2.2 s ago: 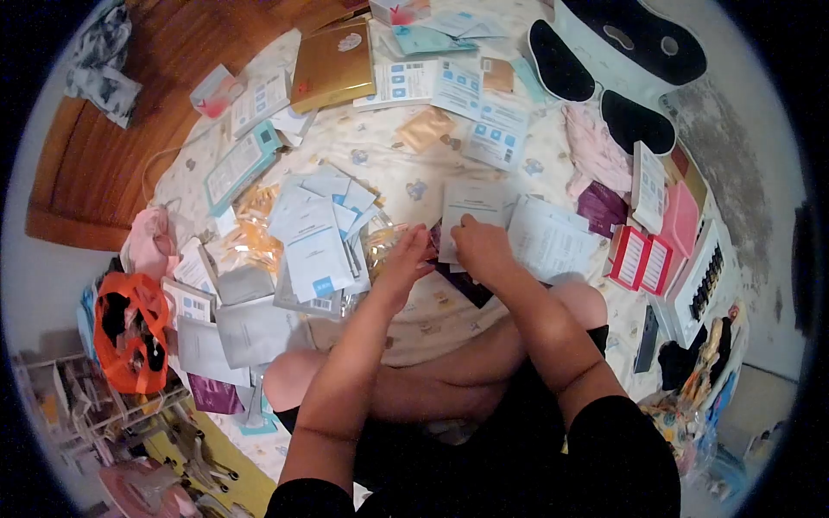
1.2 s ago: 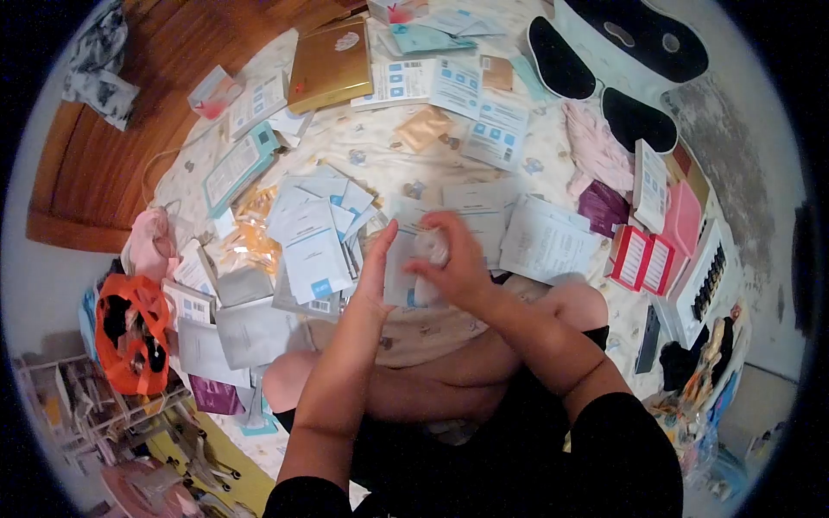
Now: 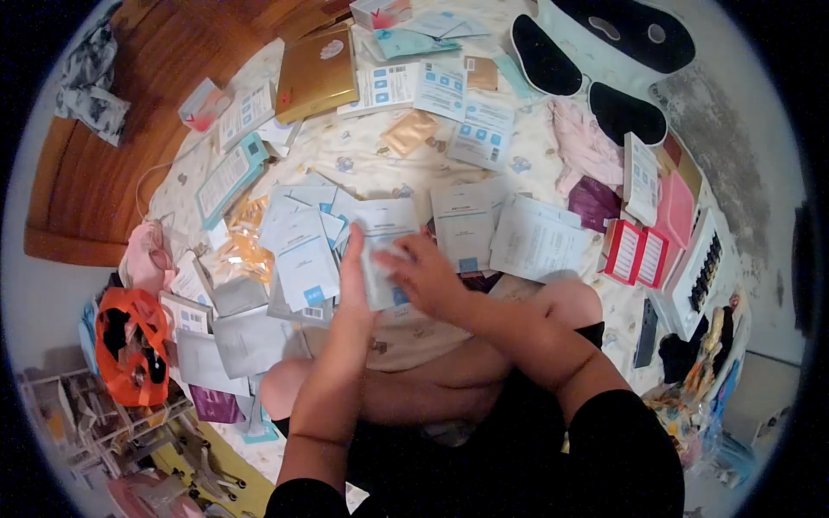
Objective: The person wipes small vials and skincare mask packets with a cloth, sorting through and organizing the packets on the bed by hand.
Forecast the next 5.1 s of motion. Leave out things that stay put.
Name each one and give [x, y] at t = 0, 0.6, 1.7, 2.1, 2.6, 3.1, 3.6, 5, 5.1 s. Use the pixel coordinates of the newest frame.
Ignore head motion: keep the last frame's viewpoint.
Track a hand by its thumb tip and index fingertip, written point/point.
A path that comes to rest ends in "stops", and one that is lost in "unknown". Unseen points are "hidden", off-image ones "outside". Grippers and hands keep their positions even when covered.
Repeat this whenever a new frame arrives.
white wiping cloth: [392, 263] [416, 217] [443, 228] [420, 230] [395, 247] [390, 270] hidden [457, 203] [453, 204]
white and blue mask packet: [390, 251] [398, 237] [310, 244] [312, 253] [312, 253] [312, 253] [312, 253] hidden hidden
white and blue mask packet: [465, 231] [465, 231] [463, 221] [433, 233] [410, 261] [398, 266] [394, 237] [316, 247] [317, 245]
left hand: [353, 223]/[403, 217] [377, 227]/[364, 211] [363, 228]/[310, 193] [381, 228]/[401, 225] [361, 232]/[400, 218] [350, 231]/[412, 215] [371, 226]/[367, 213] [365, 247]/[336, 210] [391, 241]/[363, 201]
right hand: [397, 274]/[376, 258] [412, 228]/[407, 211] [453, 263]/[445, 239] [425, 256]/[422, 245] [390, 281]/[373, 256] [386, 291]/[365, 267] [430, 216]/[417, 203] [461, 220]/[466, 212] [456, 221]/[461, 213]

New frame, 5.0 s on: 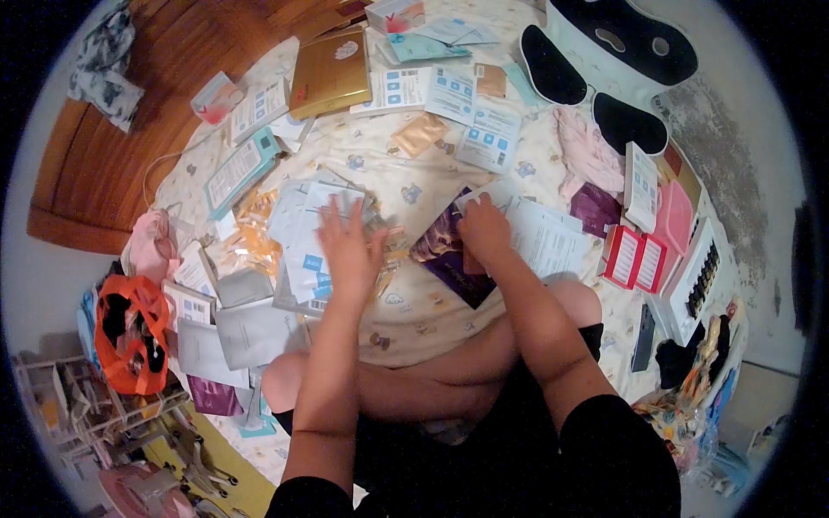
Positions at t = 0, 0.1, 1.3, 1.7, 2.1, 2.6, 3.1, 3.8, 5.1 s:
white wiping cloth: [464, 203] [460, 205] [382, 285] [406, 259] [425, 239] [394, 269] [467, 205] [422, 234] [448, 203]
white and blue mask packet: [496, 208] [494, 211] [399, 247] [427, 247] [425, 278] [406, 267] [328, 234] [318, 253] [318, 253]
white and blue mask packet: hidden hidden [491, 212] [491, 212] [491, 212] [491, 212] [497, 211] [412, 240] [409, 229]
left hand: [374, 242]/[348, 204] [400, 237]/[375, 196] [357, 221]/[410, 207] [386, 223]/[405, 208] [397, 230]/[407, 217] [391, 231]/[422, 217] [363, 234]/[320, 186] [418, 242]/[419, 219] [368, 212]/[390, 204]
right hand: [467, 220]/[472, 213] [462, 221]/[467, 213] [384, 308]/[369, 283] [447, 201]/[435, 195] [419, 251]/[417, 223] [390, 295]/[377, 278] [473, 220]/[478, 191] [410, 241]/[410, 215] [452, 201]/[439, 191]

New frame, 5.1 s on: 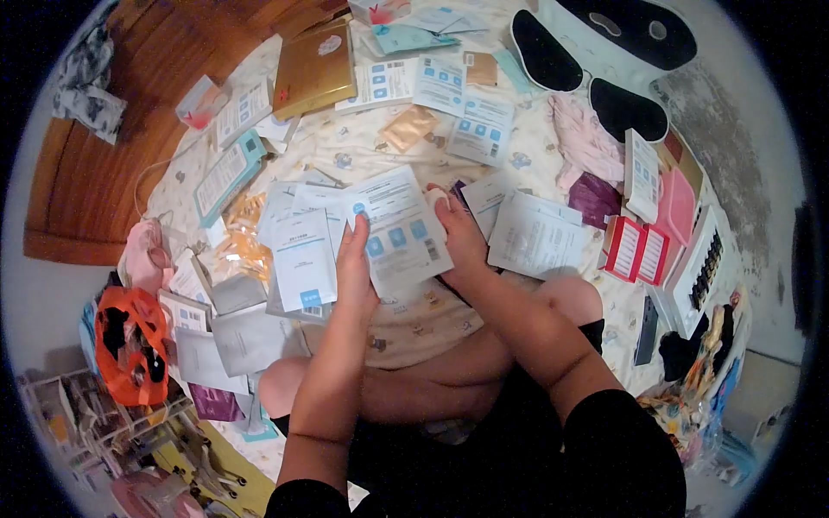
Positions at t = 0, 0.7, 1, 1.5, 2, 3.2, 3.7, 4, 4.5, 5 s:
white wiping cloth: [438, 201] [400, 235] [402, 236] [404, 239] [407, 241] [397, 255] [424, 205] [425, 211] [425, 219] [426, 227]
white and blue mask packet: [398, 231] [402, 248] [400, 224] [303, 246] [303, 246] [303, 246] [303, 246] [303, 246] hidden hidden
white and blue mask packet: [487, 203] [487, 203] [489, 203] [492, 202] [404, 260] [393, 257] [418, 272] [379, 243] [303, 238] [307, 254]
small reddish-brown sachet: [469, 247] [469, 247] [469, 247] [469, 247] [469, 247] [469, 247] [469, 247] [469, 247] [469, 260] [411, 269]
left hand: [353, 215]/[377, 205] [384, 236]/[413, 228] [414, 256]/[399, 223] [391, 244]/[361, 194] [384, 247]/[406, 227] [368, 225]/[385, 212] [403, 233]/[425, 231] [374, 234]/[356, 194] [302, 242]/[285, 207] [397, 234]/[437, 242]
right hand: [441, 199]/[428, 188] [395, 257]/[387, 219] [452, 201]/[449, 169] [475, 205]/[479, 186] [391, 249]/[391, 218] [402, 248]/[398, 216] [410, 226]/[407, 188] [476, 234]/[471, 206] [470, 232]/[464, 224] [422, 240]/[412, 221]

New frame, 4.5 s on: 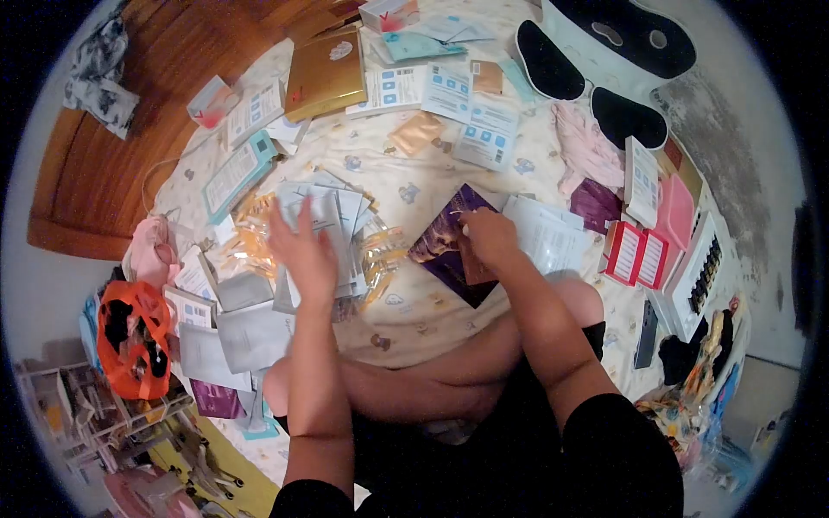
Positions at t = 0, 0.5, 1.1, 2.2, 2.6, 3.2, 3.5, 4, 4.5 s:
white wiping cloth: [434, 219] [434, 227] [418, 215] [463, 208] [463, 202] [415, 210] [378, 279] [464, 181] [389, 266]
small reddish-brown sachet: [475, 258] [422, 264] [415, 260] [306, 247] [319, 236] stops
purple and gold mask packet: [455, 245] [455, 245] [455, 245] [442, 255] [418, 242] [438, 232] [411, 214] [419, 222] [379, 240]
left hand: [313, 239]/[298, 204] [407, 232]/[444, 242] [391, 227]/[424, 226] [351, 215]/[320, 190] [351, 224]/[423, 207] [377, 228]/[425, 215] [329, 230]/[371, 217] [396, 253]/[401, 215] [386, 219]/[403, 206]
right hand: [475, 234]/[469, 226] [430, 239]/[421, 221] [411, 233]/[413, 203] [457, 218]/[461, 204] [440, 203]/[449, 190] [419, 222]/[417, 184] [388, 284]/[373, 250] [463, 183]/[464, 175] [386, 277]/[370, 249]

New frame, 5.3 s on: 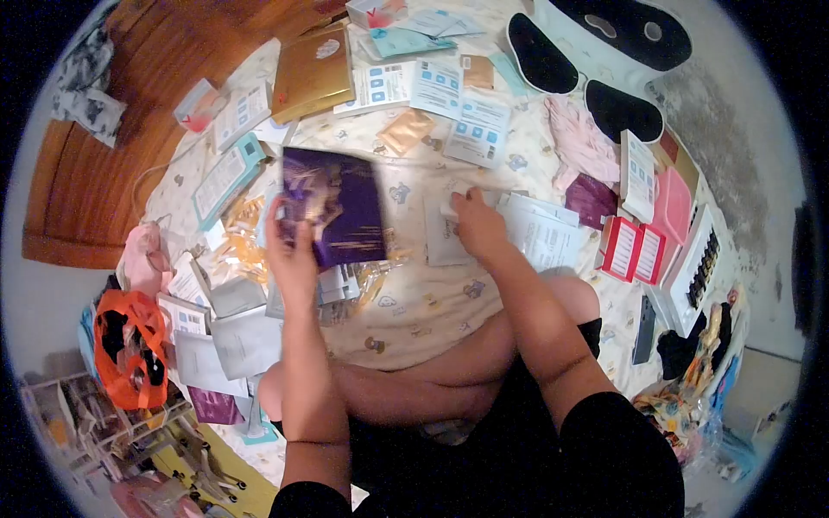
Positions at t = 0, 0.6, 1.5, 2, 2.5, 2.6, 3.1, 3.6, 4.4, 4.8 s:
white wiping cloth: [452, 205] [410, 261] [436, 226] [447, 210] [461, 197] [461, 213] [375, 320] [402, 243] [472, 213] [496, 204]
silver mask packet: [453, 229] [421, 236] [388, 248] [391, 253] [386, 228] [386, 232] [386, 268] [397, 294] [298, 245] [334, 248]
white mask packet with gray text: [540, 234] [540, 234] [540, 234] [540, 234] [540, 234] [540, 234] [540, 234] [540, 234] [540, 234] [523, 246]
left hand: [308, 222]/[284, 198] [365, 220]/[394, 220] [365, 227]/[401, 207] [369, 226]/[402, 204] [317, 212]/[318, 192] [371, 221]/[346, 200] [360, 234]/[410, 212] [359, 233]/[396, 218] [225, 245]/[220, 244] [222, 248]/[205, 247]
right hand: [460, 228]/[459, 197] [415, 254]/[398, 245] [373, 316]/[346, 284] [437, 195]/[433, 196] [426, 203]/[433, 188] [423, 218]/[435, 199] [378, 322]/[352, 295] [396, 247]/[395, 215] [499, 231]/[496, 208] [482, 225]/[480, 217]

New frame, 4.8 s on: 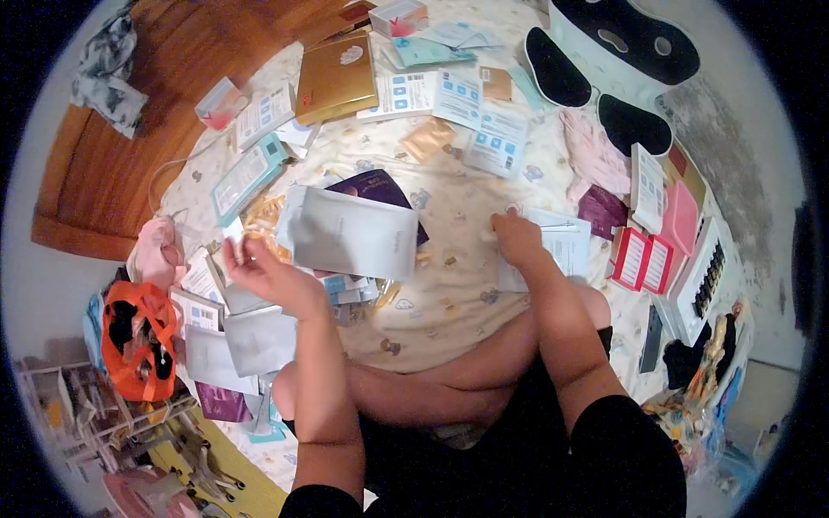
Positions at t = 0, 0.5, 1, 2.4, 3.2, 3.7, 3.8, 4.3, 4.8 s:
white wiping cloth: [513, 212] [487, 228] [485, 219] [441, 222] [453, 219] [469, 206] [467, 210] [413, 270] [396, 327]
white mask packet with gray text: [543, 250] [526, 242] [468, 244] [451, 256] [448, 248] [431, 220] [429, 227] [430, 253] [445, 242]
left hand: [250, 241]/[231, 239] [436, 243]/[435, 229] [444, 272]/[460, 240] [410, 239]/[440, 238] [412, 243]/[432, 237] [406, 223]/[395, 207] [412, 227]/[385, 203] [421, 231]/[436, 219] [425, 244]/[449, 229]
right hand: [499, 233]/[497, 225] [494, 236]/[491, 226] [482, 197]/[482, 191] [439, 242]/[432, 193] [452, 220]/[450, 183] [450, 204]/[441, 198] [446, 215]/[441, 202] [404, 284]/[395, 236] [396, 321]/[373, 297]

